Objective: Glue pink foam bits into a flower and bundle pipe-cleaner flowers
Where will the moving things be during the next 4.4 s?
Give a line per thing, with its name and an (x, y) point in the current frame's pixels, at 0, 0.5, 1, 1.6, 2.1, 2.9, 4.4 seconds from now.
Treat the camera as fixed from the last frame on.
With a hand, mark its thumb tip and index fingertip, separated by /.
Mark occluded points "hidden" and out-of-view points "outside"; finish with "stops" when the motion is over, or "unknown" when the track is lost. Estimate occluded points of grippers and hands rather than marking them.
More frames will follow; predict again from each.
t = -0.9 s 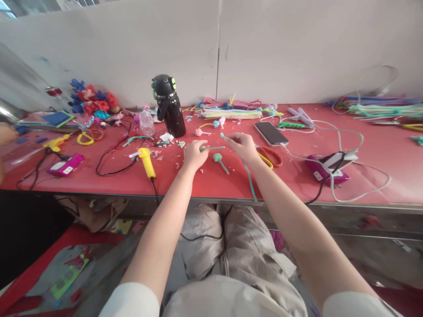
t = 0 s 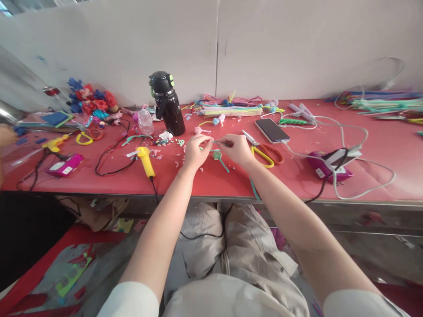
right hand: (218, 144)/(218, 147) (214, 142)/(217, 146) (218, 139)/(219, 143) (217, 140)/(218, 145) (221, 139)/(223, 143) stops

